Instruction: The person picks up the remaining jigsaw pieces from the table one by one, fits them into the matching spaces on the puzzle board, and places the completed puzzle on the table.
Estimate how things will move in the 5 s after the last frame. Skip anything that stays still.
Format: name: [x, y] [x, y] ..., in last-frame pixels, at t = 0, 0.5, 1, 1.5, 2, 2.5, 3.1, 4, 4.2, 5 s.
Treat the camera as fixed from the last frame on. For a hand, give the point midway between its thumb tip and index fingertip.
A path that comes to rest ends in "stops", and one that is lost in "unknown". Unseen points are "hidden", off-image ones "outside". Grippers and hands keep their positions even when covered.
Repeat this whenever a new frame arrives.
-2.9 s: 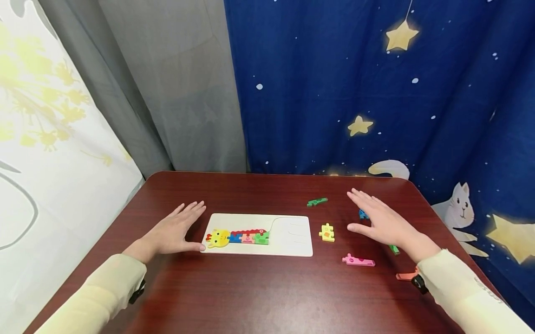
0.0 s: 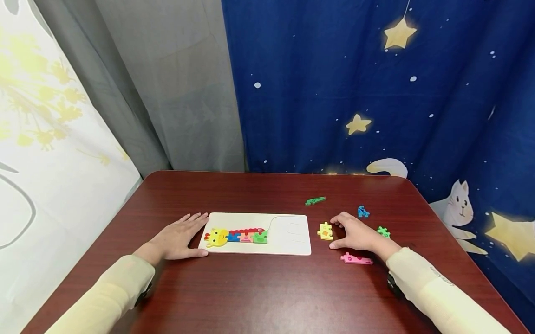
yellow jigsaw piece: [326, 231] [326, 231] [326, 230] [326, 224] [322, 222] [315, 222] [301, 223] [283, 226] [280, 227] [274, 231]
right hand: [326, 235] [325, 236] [326, 233] [328, 227] [324, 225] [315, 225] [301, 227] [284, 229] [280, 231] [273, 235]

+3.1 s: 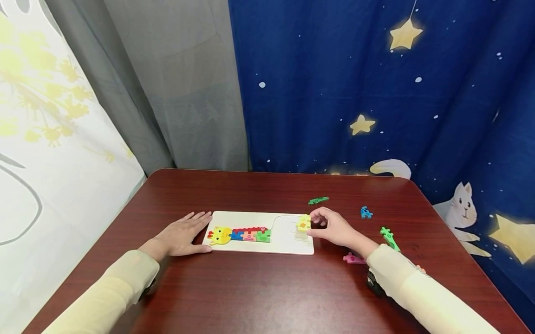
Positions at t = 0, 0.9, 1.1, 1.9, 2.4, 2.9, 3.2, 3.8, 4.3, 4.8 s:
yellow jigsaw piece: [304, 223] [287, 225] [284, 226] [277, 230] [276, 232] stops
right hand: [304, 226] [287, 229] [283, 230] [276, 234] [275, 236] [275, 238] [275, 238] [276, 239] [275, 238] [281, 231]

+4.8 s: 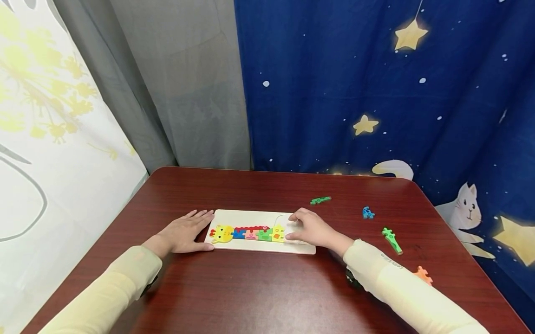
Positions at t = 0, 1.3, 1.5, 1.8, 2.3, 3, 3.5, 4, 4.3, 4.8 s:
right hand: [283, 230] [340, 200] [349, 200] [359, 201] [367, 207] [366, 213] stops

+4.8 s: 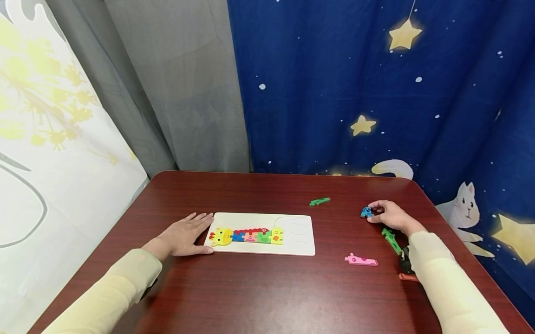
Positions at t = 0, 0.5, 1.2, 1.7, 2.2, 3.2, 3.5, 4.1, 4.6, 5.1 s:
blue jigsaw piece: [367, 213] [362, 209] [346, 202] [336, 202] [325, 201] [306, 206] [299, 209] [288, 213] [282, 218] [280, 220]
right hand: [364, 214] [359, 211] [344, 205] [334, 205] [323, 204] [303, 208] [297, 210] [286, 215] [279, 219] [277, 223]

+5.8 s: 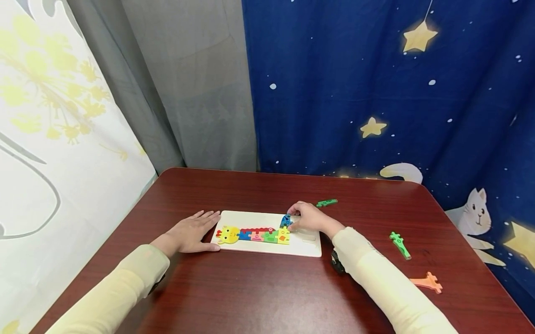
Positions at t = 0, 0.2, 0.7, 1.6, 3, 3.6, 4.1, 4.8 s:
right hand: [283, 223] [283, 223] [284, 223] [283, 223] [281, 223] [283, 220] [293, 213] [319, 212]

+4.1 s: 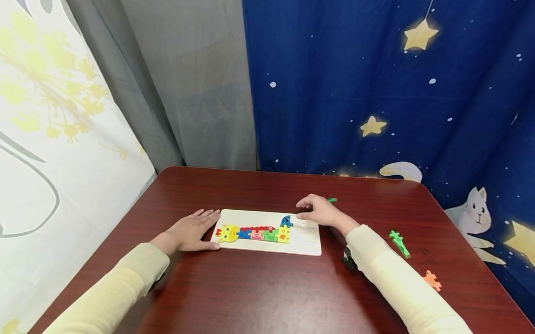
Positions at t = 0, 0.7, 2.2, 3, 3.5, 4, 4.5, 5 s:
long pink jigsaw piece: hidden [366, 262] [366, 262] [366, 262] [366, 262] [367, 262] [367, 254] [362, 244]
right hand: [292, 212] [319, 211] [378, 245] [369, 268] [371, 268] [372, 267] [373, 260] [367, 250]

